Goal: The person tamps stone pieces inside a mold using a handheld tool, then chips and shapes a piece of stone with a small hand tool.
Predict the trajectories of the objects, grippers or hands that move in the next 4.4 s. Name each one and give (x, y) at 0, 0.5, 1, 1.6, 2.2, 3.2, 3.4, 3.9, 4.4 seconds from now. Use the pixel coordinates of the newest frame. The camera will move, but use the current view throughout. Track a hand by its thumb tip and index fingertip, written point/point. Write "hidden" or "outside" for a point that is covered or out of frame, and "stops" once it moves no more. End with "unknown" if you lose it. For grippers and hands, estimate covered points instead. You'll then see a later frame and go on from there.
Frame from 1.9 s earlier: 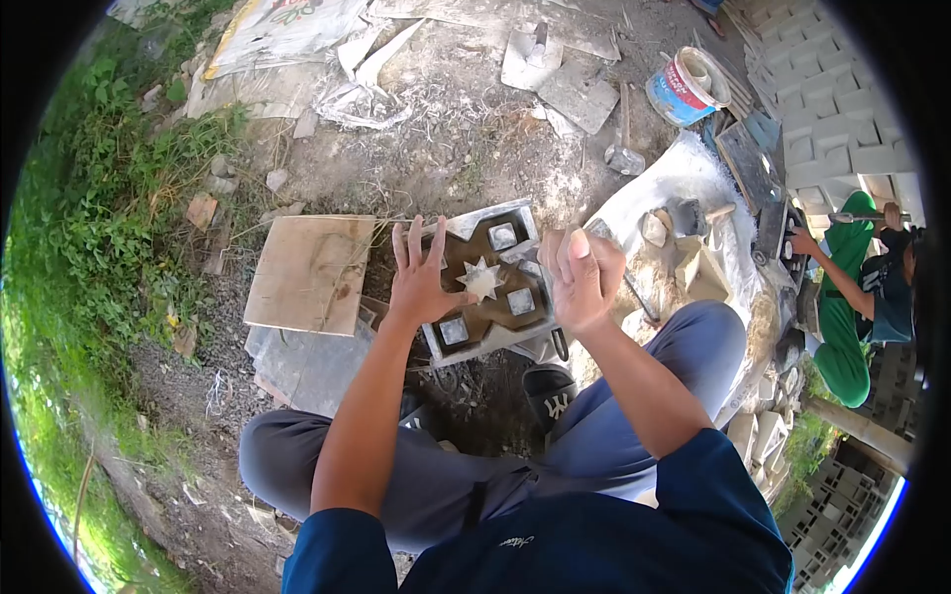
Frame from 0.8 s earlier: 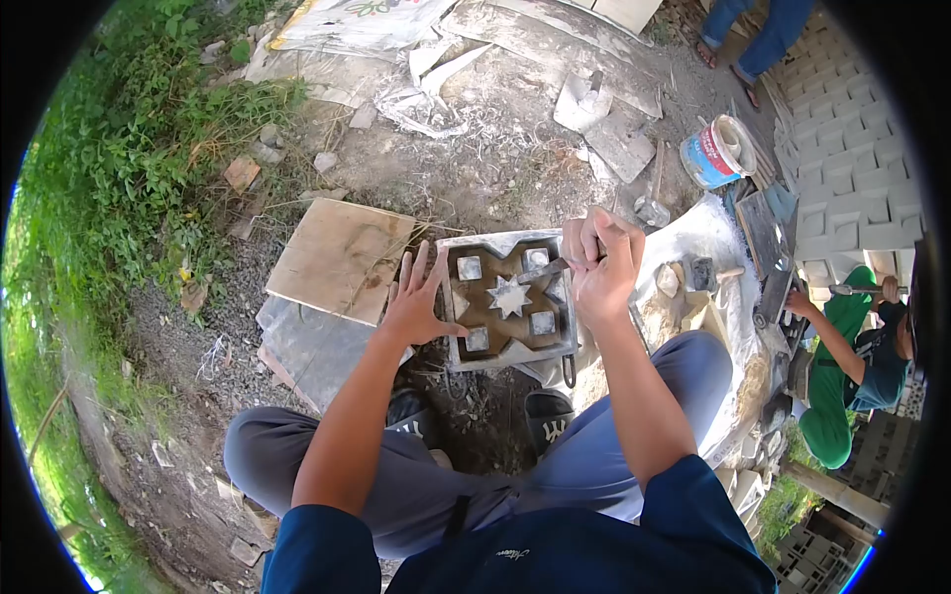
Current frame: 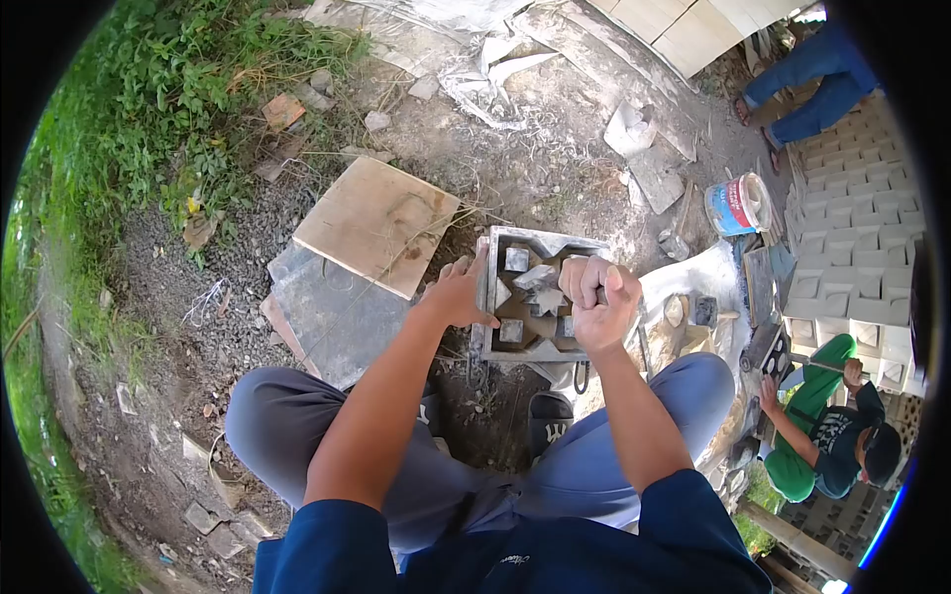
narrow-headed metal tamper with rusty handle: (544, 276) (548, 276) (539, 283) (538, 297) (542, 298) (544, 276) (547, 265) (533, 266) (587, 259)
left hand: (491, 329)/(479, 246) (496, 330)/(476, 259) (501, 333)/(478, 265) (502, 332)/(477, 269) (496, 348)/(476, 279) (497, 347)/(474, 281) (496, 345)/(472, 281) (493, 349)/(474, 278) (498, 350)/(473, 292)
right hand: (611, 265)/(588, 300) (600, 257)/(586, 293) (576, 267)/(572, 301) (580, 258)/(567, 305) (595, 294)/(581, 329) (592, 268)/(584, 307) (595, 264)/(586, 306) (569, 267)/(573, 299) (555, 243)/(557, 274)

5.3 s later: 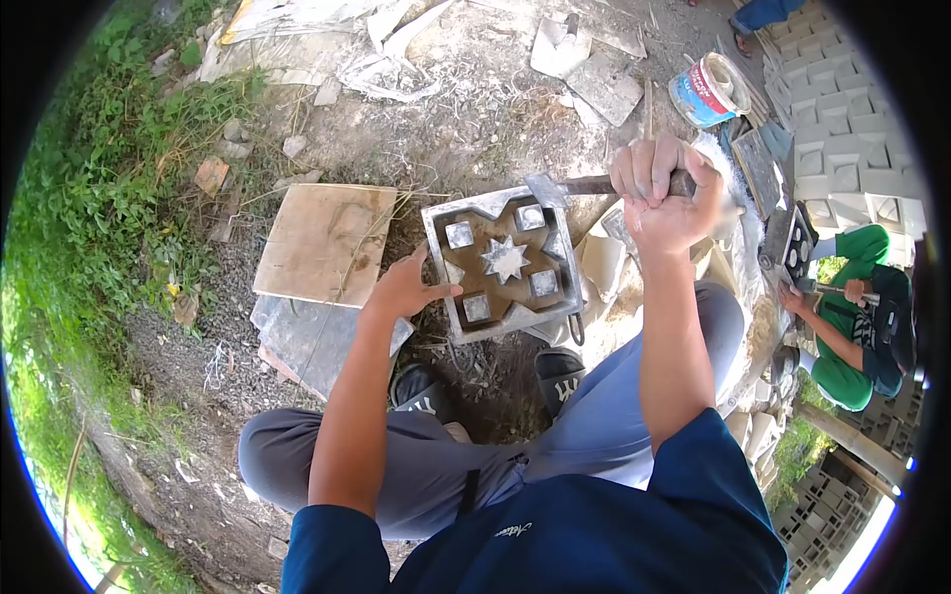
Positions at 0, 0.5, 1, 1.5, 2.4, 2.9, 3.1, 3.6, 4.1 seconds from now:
narrow-headed metal tamper with rusty handle: (594, 186) (517, 194) (460, 195) (447, 202) (455, 204) (446, 208) (445, 207) (462, 212) (452, 227)
right hand: (694, 153)/(668, 194) (573, 160)/(574, 209) (491, 174)/(511, 212) (470, 185)/(497, 215) (480, 180)/(502, 216) (458, 173)/(481, 209) (463, 161)/(486, 205) (509, 147)/(495, 198) (465, 180)/(488, 227)

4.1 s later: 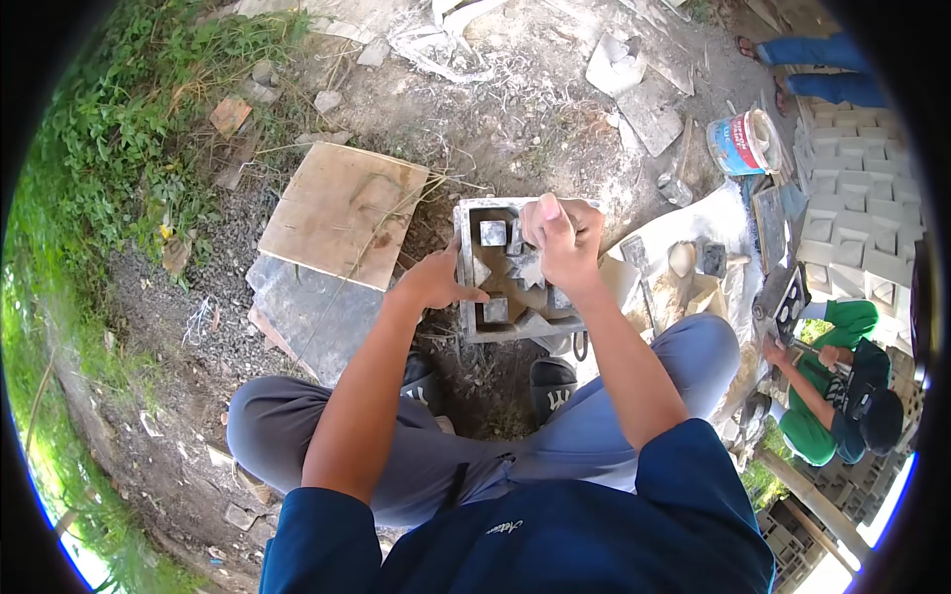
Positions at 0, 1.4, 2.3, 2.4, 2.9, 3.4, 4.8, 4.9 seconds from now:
narrow-headed metal tamper with rusty handle: (519, 235) (528, 242) (515, 249) (519, 246) (522, 237) (528, 245) (539, 274) (527, 272)
left hand: (484, 305)/(452, 233) (485, 304)/(452, 233) (482, 303)/(456, 240) (484, 301)/(458, 235) (486, 305)/(452, 237) (484, 304)/(450, 234) (470, 325)/(452, 250) (470, 325)/(453, 251)
right hand: (549, 192)/(551, 242) (565, 212)/(563, 261) (535, 206)/(539, 247) (552, 198)/(554, 245) (584, 193)/(571, 253) (532, 248)/(559, 271) (599, 250)/(602, 284) (589, 254)/(592, 285)

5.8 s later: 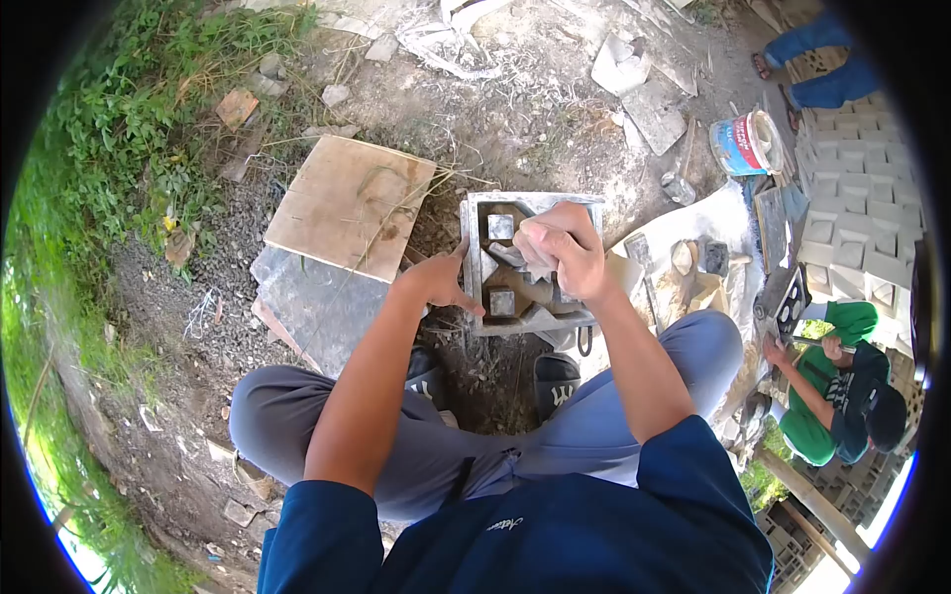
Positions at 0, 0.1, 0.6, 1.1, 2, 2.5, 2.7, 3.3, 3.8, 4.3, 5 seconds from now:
narrow-headed metal tamper with rusty handle: (511, 255) (513, 257) (514, 257) (518, 268) (515, 269) (509, 273) (511, 275) (521, 270) (522, 271) (514, 271) (523, 262)
right hand: (533, 225)/(562, 260) (537, 249)/(565, 274) (547, 221)/(551, 269) (550, 234)/(554, 282) (552, 229)/(547, 273) (536, 250)/(527, 281) (536, 258)/(531, 290) (536, 242)/(539, 280) (536, 248)/(540, 283) (540, 253)/(532, 283) (572, 210)/(568, 254)

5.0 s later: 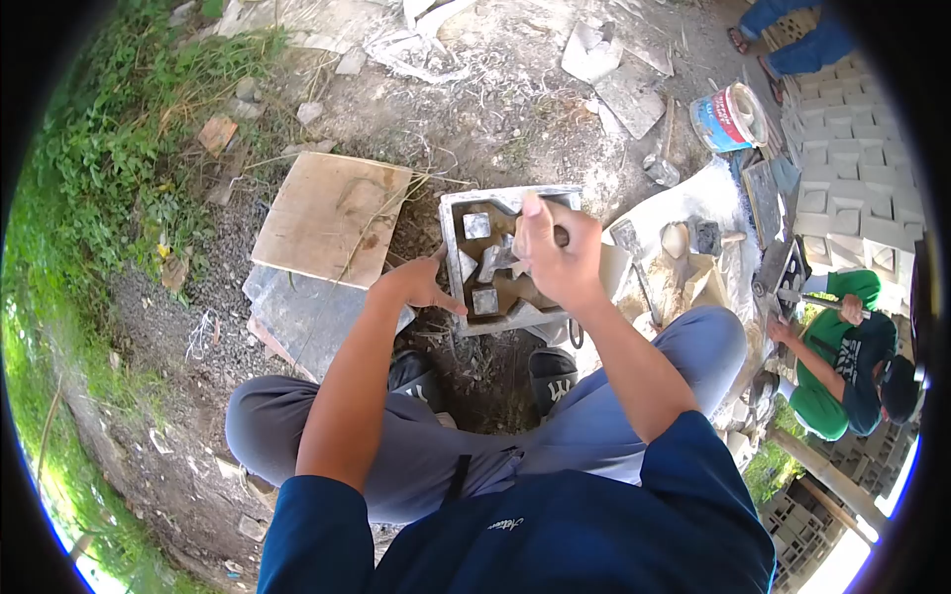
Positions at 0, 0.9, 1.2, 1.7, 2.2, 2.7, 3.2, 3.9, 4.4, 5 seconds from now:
narrow-headed metal tamper with rusty handle: (505, 258) (625, 189) (593, 194) stops
trowel with wooden handle: hidden hidden hidden (651, 334) (651, 334) (651, 334) (651, 334) (651, 334) (682, 350) (710, 380)
broken beige stone piece: (614, 270) (614, 270) (614, 270) (614, 270) (614, 270) (614, 270) (614, 270) (612, 281) (634, 297) (644, 302)
left hand: (462, 314)/(441, 247) (466, 227)/(450, 183) (475, 252)/(459, 207) (529, 321)/(513, 264) (713, 378)/(754, 296) (699, 371)/(747, 314) (664, 347)/(699, 301) (621, 284)/(623, 249) (635, 298)/(647, 270) (648, 299)/(651, 278)
right hand: (531, 200)/(534, 245) (738, 191)/(717, 209) (730, 226)/(700, 223) (765, 356)/(739, 339) (835, 443)/(835, 419) (808, 472)/(811, 455) (743, 402)/(743, 385) (667, 347)/(672, 332) (671, 365)/(678, 357) (665, 325)/(666, 315)

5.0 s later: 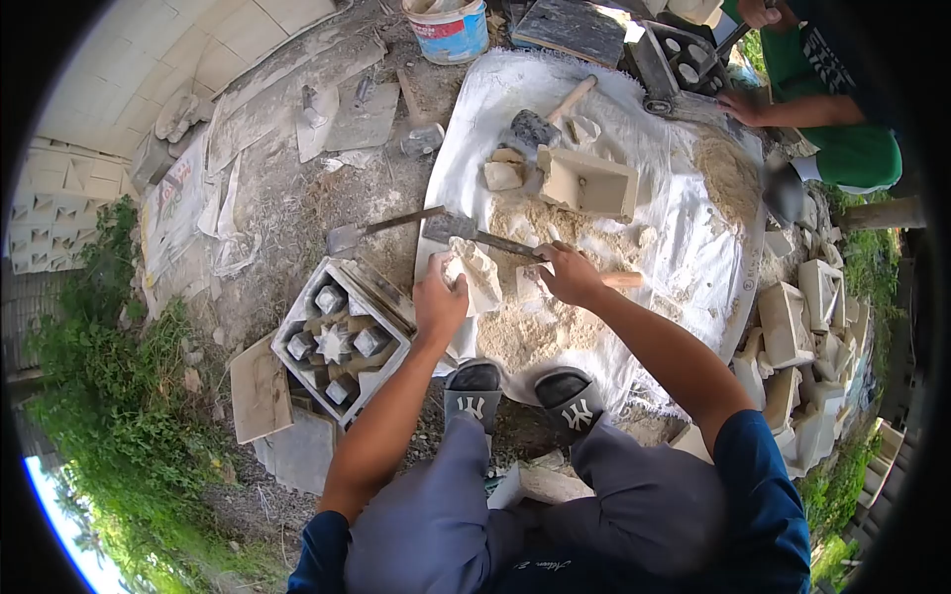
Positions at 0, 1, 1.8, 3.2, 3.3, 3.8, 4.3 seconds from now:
square-headed metal hammer with flat handle: (495, 242) (496, 245) (587, 243) (536, 251) (535, 251) (547, 254) (569, 255)
broken beige stone piece: (474, 276) (464, 287) (481, 280) (496, 284) stops
left hand: (463, 275)/(449, 254) (457, 292)/(441, 263) (475, 285)/(459, 238) (494, 320)/(493, 252) (499, 318)/(496, 251) stops
right hand: (538, 267)/(538, 253) (524, 269)/(531, 257) (634, 269)/(630, 257) (557, 180)/(579, 235) (552, 181)/(573, 239) (604, 195)/(599, 248) (641, 184)/(641, 242)

